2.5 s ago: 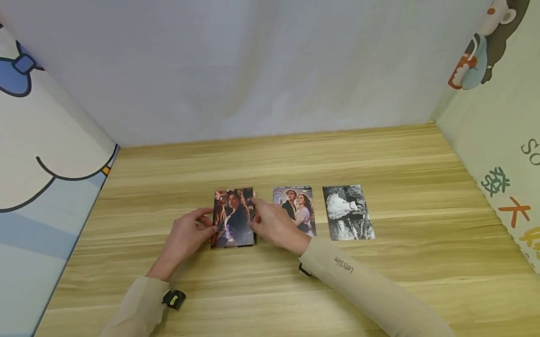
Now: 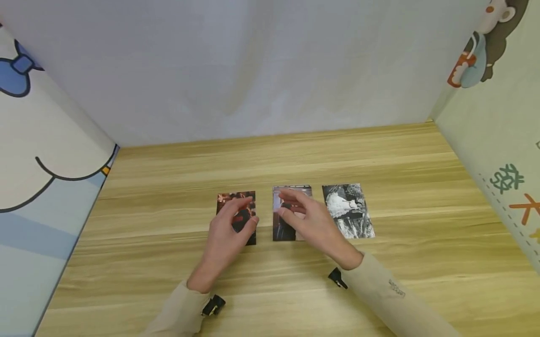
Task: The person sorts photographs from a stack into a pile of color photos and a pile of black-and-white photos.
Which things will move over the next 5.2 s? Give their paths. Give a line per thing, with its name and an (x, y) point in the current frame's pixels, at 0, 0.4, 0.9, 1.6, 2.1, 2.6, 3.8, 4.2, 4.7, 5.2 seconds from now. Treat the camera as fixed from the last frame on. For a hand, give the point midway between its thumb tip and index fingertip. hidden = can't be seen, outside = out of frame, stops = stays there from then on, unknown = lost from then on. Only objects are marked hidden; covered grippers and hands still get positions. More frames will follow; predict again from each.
color photo of an embracing couple: (294, 213) (294, 213) (294, 213) (294, 213) (294, 213) (293, 213) (294, 208) (293, 203) (289, 199) (282, 199)
left hand: (253, 205) (263, 205) (273, 207) (278, 212) (278, 214) (278, 214) (274, 211) (269, 206) (264, 202) (256, 201)
right hand: (276, 199) (289, 199) (300, 201) (304, 205) (301, 204) (301, 205) (306, 204) (308, 200) (304, 197) (299, 195)

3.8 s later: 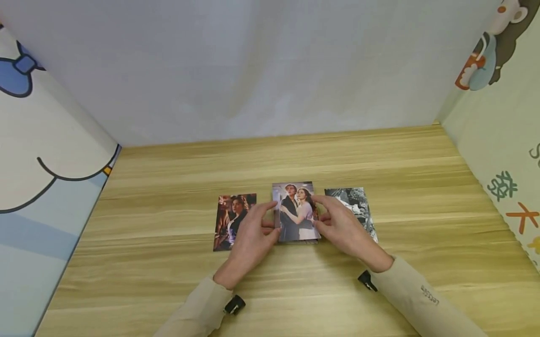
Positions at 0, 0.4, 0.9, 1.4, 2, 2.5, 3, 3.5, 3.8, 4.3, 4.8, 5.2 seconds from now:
color photo of an embracing couple: (295, 212) (294, 207) (291, 203) (283, 203) (273, 203) (265, 204) (254, 205) (242, 207) (238, 208) (234, 210) (232, 213) (233, 214)
left hand: (275, 214) (270, 209) (265, 205) (257, 204) (247, 205) (240, 206) (230, 206) (222, 207) (218, 208) (213, 209) stops
right hand: (307, 208) (310, 203) (306, 201) (300, 199) (290, 199) (282, 200) (272, 200) (263, 202) (257, 203) (253, 203) stops

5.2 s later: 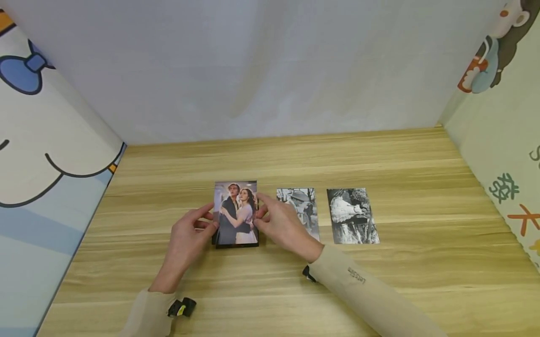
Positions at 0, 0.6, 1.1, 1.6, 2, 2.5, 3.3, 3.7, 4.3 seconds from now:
left hand: (215, 210) (215, 212) (217, 212) (218, 214) (220, 216) (220, 217) (218, 212) (229, 206) (262, 204)
right hand: (253, 205) (252, 206) (253, 205) (253, 211) (254, 219) (255, 220) (253, 207) (265, 201) (292, 198)

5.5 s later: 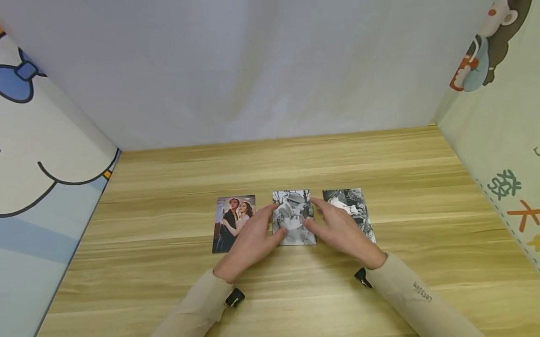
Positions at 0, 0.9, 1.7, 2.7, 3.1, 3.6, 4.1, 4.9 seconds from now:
black-and-white photo of a man in a hat: (294, 217) (293, 217) (294, 217) (292, 210) (292, 208) (296, 205) (302, 203) (321, 201)
left hand: (279, 213) (278, 215) (280, 216) (272, 208) (269, 207) (270, 204) (277, 205) (294, 203)
right hand: (303, 206) (301, 209) (300, 209) (304, 205) (309, 204) (315, 199) (319, 198) (336, 197)

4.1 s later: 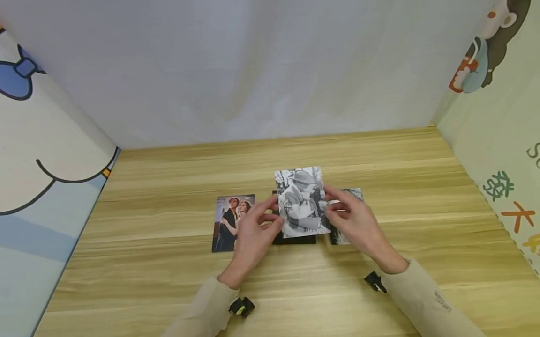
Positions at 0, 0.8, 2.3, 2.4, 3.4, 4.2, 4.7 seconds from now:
black-and-white photo of a man in a hat: (302, 202) (321, 201) (347, 206) (349, 207) (351, 211) (349, 214) (349, 215)
left hand: (277, 204) (293, 203) (321, 209) (322, 209) (323, 212) stops
right hand: (319, 198) (336, 197) (361, 201) (362, 201) (361, 204) (357, 207) (357, 208)

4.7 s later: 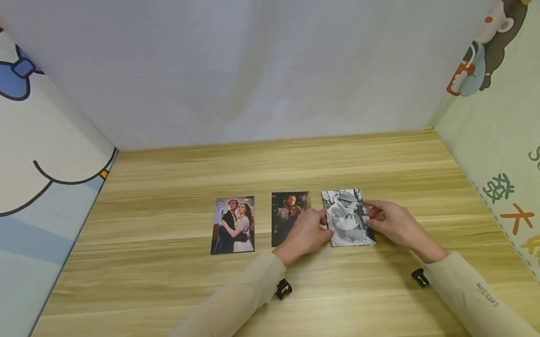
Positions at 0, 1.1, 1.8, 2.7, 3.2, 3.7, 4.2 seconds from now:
left hand: (322, 217) (324, 227) (323, 213) (298, 202) (281, 204) (275, 207) (274, 209)
right hand: (356, 210) (355, 211) (360, 205) (343, 200) (327, 205) (316, 206) (309, 207)

